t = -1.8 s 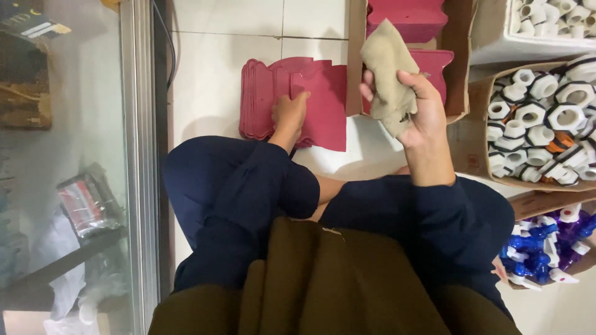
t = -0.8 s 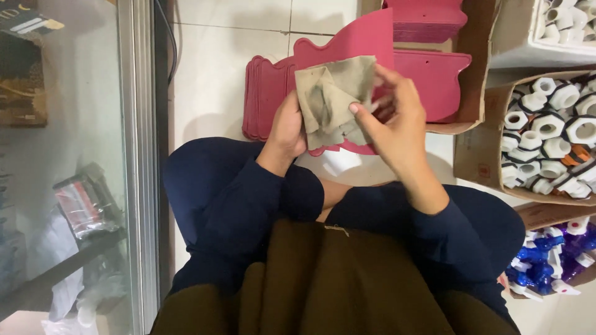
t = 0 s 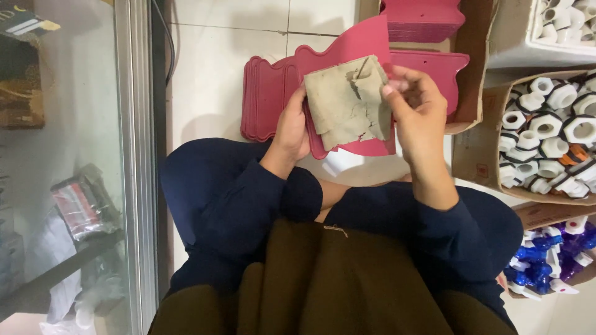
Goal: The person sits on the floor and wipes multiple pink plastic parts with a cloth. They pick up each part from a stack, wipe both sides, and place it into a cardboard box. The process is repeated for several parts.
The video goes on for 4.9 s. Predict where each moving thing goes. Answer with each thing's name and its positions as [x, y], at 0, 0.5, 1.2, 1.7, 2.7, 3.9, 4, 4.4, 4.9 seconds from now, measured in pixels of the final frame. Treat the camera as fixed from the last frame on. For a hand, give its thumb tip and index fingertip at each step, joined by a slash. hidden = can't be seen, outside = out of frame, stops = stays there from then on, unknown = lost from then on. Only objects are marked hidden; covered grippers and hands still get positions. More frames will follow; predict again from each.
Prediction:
beige wiping cloth: [347, 102] [340, 113] [329, 98] [364, 90] [343, 87] [336, 87] [349, 74] [318, 104] [313, 115]
pink plastic scraper: [354, 79] [364, 84] [369, 96] [364, 100] [373, 100] [373, 94] [382, 99] [358, 83] [320, 65]
left hand: [307, 79]/[328, 79] [316, 84]/[334, 84] [318, 85]/[340, 84] [327, 97]/[347, 86] [327, 94]/[334, 83] [322, 84]/[344, 78] [330, 81]/[352, 76] [287, 77]/[330, 85] [261, 57]/[294, 44]
right hand: [387, 90]/[392, 70] [345, 112]/[369, 79] [312, 128]/[309, 93] [338, 104]/[366, 62] [361, 101]/[363, 72] [341, 110]/[328, 90] [349, 102]/[341, 78] [322, 126]/[304, 108] [317, 129]/[308, 111]

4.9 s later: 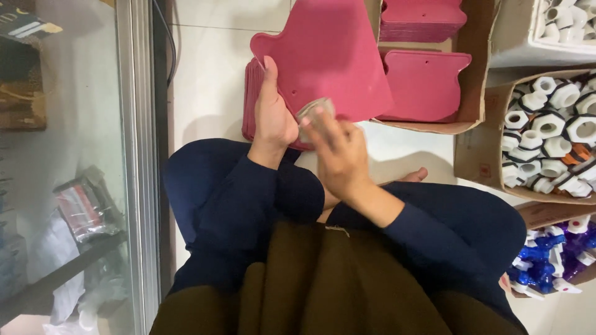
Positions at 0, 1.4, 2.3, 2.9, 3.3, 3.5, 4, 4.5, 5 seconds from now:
beige wiping cloth: [317, 115] [398, 157] [400, 69] [485, 61] [352, 92] [347, 91] [363, 82] [357, 89] [340, 99]
pink plastic scraper: [323, 65] [345, 146] [361, 104] [375, 110] [371, 106] [377, 111] [348, 78] [338, 67] [314, 59]
left hand: [264, 58]/[297, 45] [324, 80]/[364, 112] [314, 82]/[348, 90] [321, 88]/[352, 96] [329, 89]/[349, 86] [335, 93]/[360, 89] [309, 71]/[335, 72] [291, 65]/[323, 60] [254, 61]/[283, 40]
right hand: [321, 130]/[311, 112] [398, 178]/[383, 154] [402, 99]/[392, 59] [481, 57]/[489, 40] [361, 108]/[348, 85] [353, 104]/[342, 86] [373, 102]/[357, 83] [368, 108]/[355, 89] [345, 114]/[341, 98]

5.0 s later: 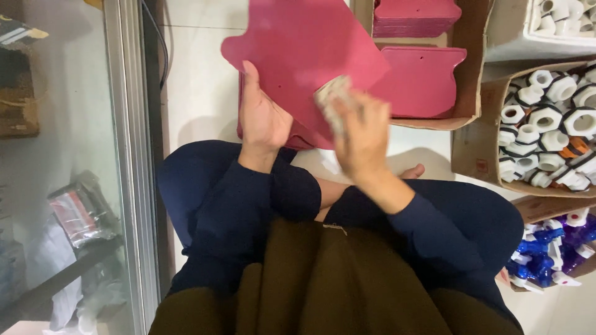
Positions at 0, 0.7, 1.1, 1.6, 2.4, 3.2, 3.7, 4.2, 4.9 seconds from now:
beige wiping cloth: [333, 100] [442, 80] [384, 115] [455, 35] [426, 21] [387, 115] [402, 106] [413, 102] [347, 104]
pink plastic scraper: [305, 61] [359, 74] [347, 70] outside outside [419, 17] stops
pink plastic scraper: [339, 93] [339, 93] [339, 93] [339, 93] [339, 93] [331, 146] [338, 143] [362, 152] [429, 218]
left hand: [245, 64]/[274, 41] [329, 101]/[335, 79] [345, 113]/[346, 66] [313, 103]/[288, 72] [313, 101]/[289, 79] [310, 102]/[287, 101] [306, 99]/[284, 101] [313, 103]/[307, 109] [325, 97]/[341, 85]
right hand: [339, 115]/[334, 99] [430, 75]/[435, 81] [384, 90]/[381, 105] outside/[472, 14] [414, 10]/[429, 11] [401, 97]/[386, 90] [412, 94]/[383, 81] [439, 86]/[404, 75] [338, 122]/[340, 86]

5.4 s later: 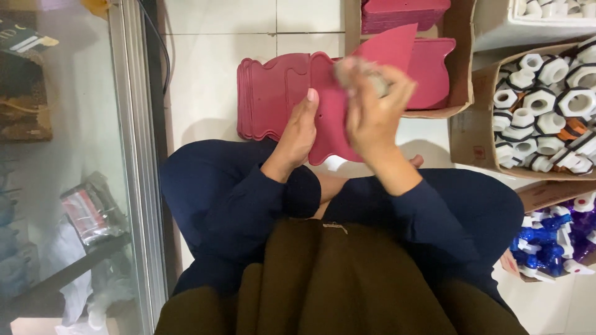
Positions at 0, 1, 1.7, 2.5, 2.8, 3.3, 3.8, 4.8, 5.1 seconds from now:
beige wiping cloth: [361, 78] [345, 91] [345, 90] [357, 86] [321, 110] [384, 70] [409, 93] [405, 78] [330, 86]
pink plastic scraper: [359, 98] [369, 105] [372, 101] [318, 74] [300, 64] [285, 57] [373, 102] [325, 77] [354, 83]
left hand: [313, 93]/[327, 89] [328, 97]/[350, 90] [329, 98]/[351, 92] [268, 68]/[299, 57] [243, 68]/[266, 49] [229, 67]/[239, 49] [333, 115]/[349, 110] [300, 75]/[303, 78] [312, 85]/[331, 80]
right hand: [358, 83]/[355, 64] [354, 94]/[345, 77] [356, 88]/[353, 70] [349, 90]/[343, 85] [311, 117]/[299, 102] [377, 81]/[374, 61] [412, 59]/[386, 78] [410, 64]/[409, 48] [325, 104]/[328, 78]

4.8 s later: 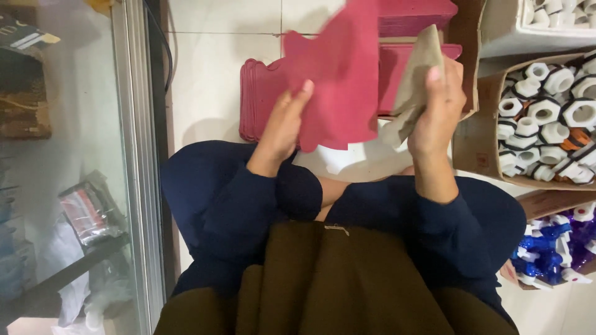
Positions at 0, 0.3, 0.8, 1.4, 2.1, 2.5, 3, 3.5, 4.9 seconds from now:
beige wiping cloth: [416, 84] [340, 89] [344, 99] [435, 75] [316, 121] [370, 85] [361, 91] [419, 61] [447, 42]
pink plastic scraper: [333, 79] [363, 87] [373, 96] [365, 111] [355, 91] [337, 80] [301, 68] [352, 110] outside
left hand: [309, 77]/[310, 80] [321, 88]/[339, 82] [326, 97]/[351, 91] [334, 101]/[346, 120] [287, 86]/[321, 114] [290, 80]/[306, 72] [242, 73]/[267, 51] [324, 93]/[336, 104] [324, 85]/[315, 55]
right hand: [423, 70]/[422, 52] [333, 108]/[338, 81] [341, 98]/[332, 78] [438, 73]/[448, 72] [341, 103]/[341, 89] [365, 93]/[372, 85] [359, 100]/[359, 77] [419, 69]/[427, 40] [456, 6]/[458, 9]

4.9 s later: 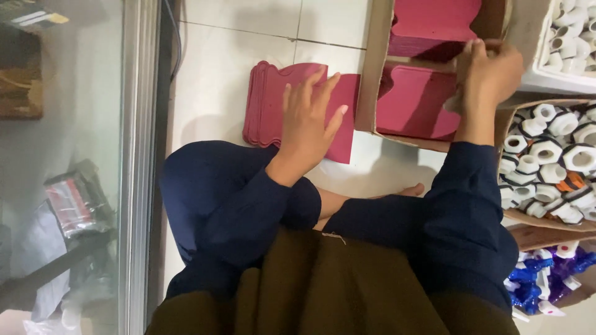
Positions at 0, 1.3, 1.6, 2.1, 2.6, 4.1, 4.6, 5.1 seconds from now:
beige wiping cloth: [463, 74] [389, 120] [351, 122] [367, 108] [362, 95] [340, 116] [333, 120] [381, 105]
pink plastic scraper: [335, 116] [325, 128] [356, 129] [357, 120] [357, 117] [373, 122] [375, 132] [347, 122]
left hand: [343, 106]/[338, 75] [316, 113]/[310, 110] [318, 105]/[322, 101] [339, 102]/[350, 109] [320, 96]/[350, 98] [326, 101]/[351, 101] [305, 88]/[352, 88] [293, 78]/[333, 61]
right hand: [477, 41]/[478, 43] [402, 106]/[405, 102] [363, 120]/[364, 100] [364, 116]/[385, 85] [331, 125]/[365, 83] [376, 100]/[393, 86] [329, 134]/[322, 110] [372, 111]/[373, 104]

